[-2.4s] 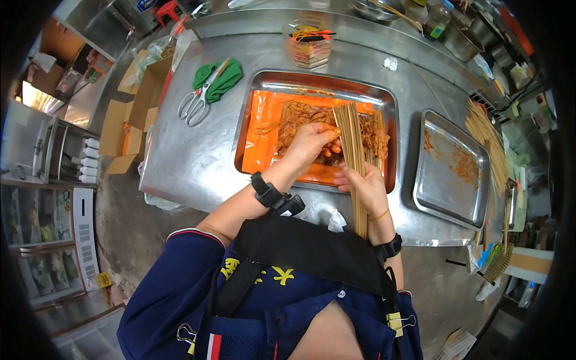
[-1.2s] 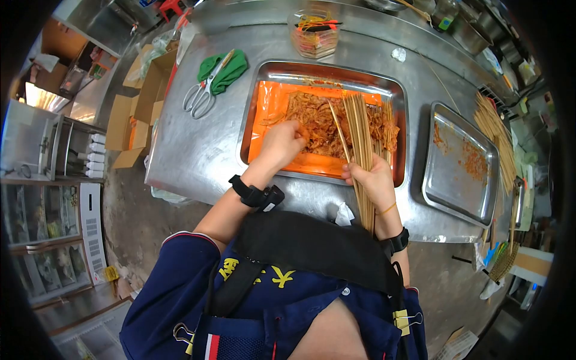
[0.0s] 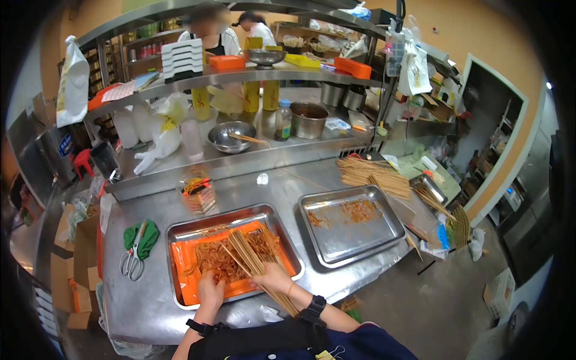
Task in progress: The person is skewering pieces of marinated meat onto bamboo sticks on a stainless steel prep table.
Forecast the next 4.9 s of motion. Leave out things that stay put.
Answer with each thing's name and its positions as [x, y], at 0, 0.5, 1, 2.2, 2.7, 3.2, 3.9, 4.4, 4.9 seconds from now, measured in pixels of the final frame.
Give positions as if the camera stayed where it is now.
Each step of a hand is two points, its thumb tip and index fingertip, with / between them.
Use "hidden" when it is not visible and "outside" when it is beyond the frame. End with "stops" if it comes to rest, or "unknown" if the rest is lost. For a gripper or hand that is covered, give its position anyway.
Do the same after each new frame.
marinated meat piece: [217, 274] [214, 276] [205, 282] [206, 282] [197, 263] [206, 264] [201, 264] [199, 263] [198, 254]
left hand: [222, 280]/[218, 279] [217, 278]/[212, 278] [209, 285]/[206, 283] [210, 287]/[206, 284] [197, 263]/[199, 258] [206, 261]/[208, 259] [202, 261]/[202, 259] [201, 262]/[201, 258] [202, 256]/[204, 256]

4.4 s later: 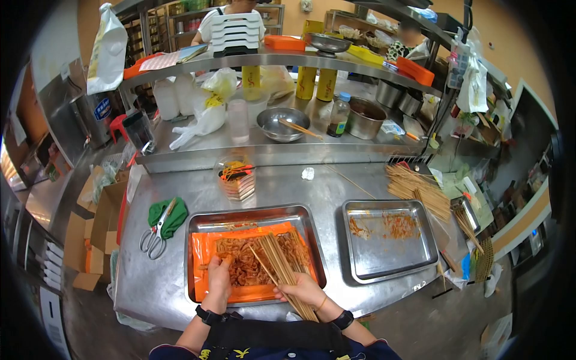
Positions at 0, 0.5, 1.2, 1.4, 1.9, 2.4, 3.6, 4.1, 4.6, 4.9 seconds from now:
marinated meat piece: [226, 257] [227, 248] [234, 240] [237, 239] [250, 253] [243, 248] [259, 260] [258, 262] [260, 262] [261, 267]
left hand: [229, 256]/[229, 251] [231, 251]/[234, 251] [235, 241]/[239, 241] [236, 241]/[240, 239] [249, 254]/[252, 250] [238, 242]/[243, 241] [259, 261]/[262, 256] [253, 258]/[255, 257] [256, 258]/[256, 255] [262, 272]/[265, 271]

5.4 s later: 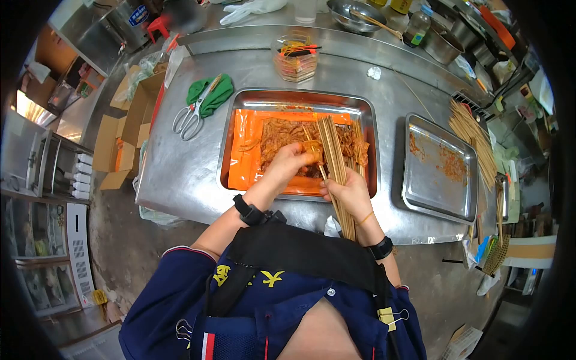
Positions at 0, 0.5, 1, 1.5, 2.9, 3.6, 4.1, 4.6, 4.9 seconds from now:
left hand: [314, 155]/[318, 153] [312, 143]/[316, 146] [306, 139]/[306, 143] [312, 149]/[316, 154] [270, 152]/[266, 145] [255, 136]/[255, 130] [270, 144]/[267, 133] [273, 144]/[276, 125] [275, 147]/[276, 134]

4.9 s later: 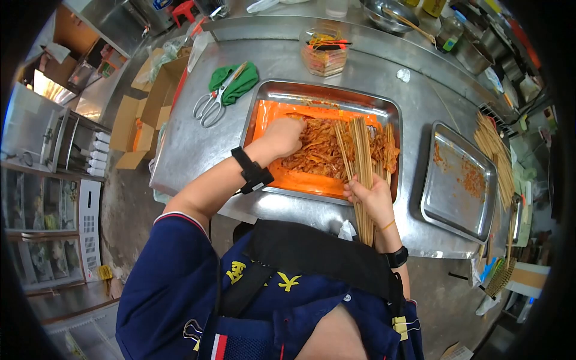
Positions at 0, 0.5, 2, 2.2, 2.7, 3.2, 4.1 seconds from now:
marinated meat piece: hidden [300, 123] [312, 112] [316, 115] [322, 129] [320, 133] [325, 134]
left hand: [297, 142]/[299, 129] [303, 126]/[303, 115] [310, 111]/[315, 111] [316, 114]/[321, 111] [322, 127]/[326, 125] [315, 121]/[320, 119] [324, 128]/[329, 121]
right hand: [352, 181]/[353, 180] [353, 181]/[353, 179] [342, 188]/[342, 184] stops

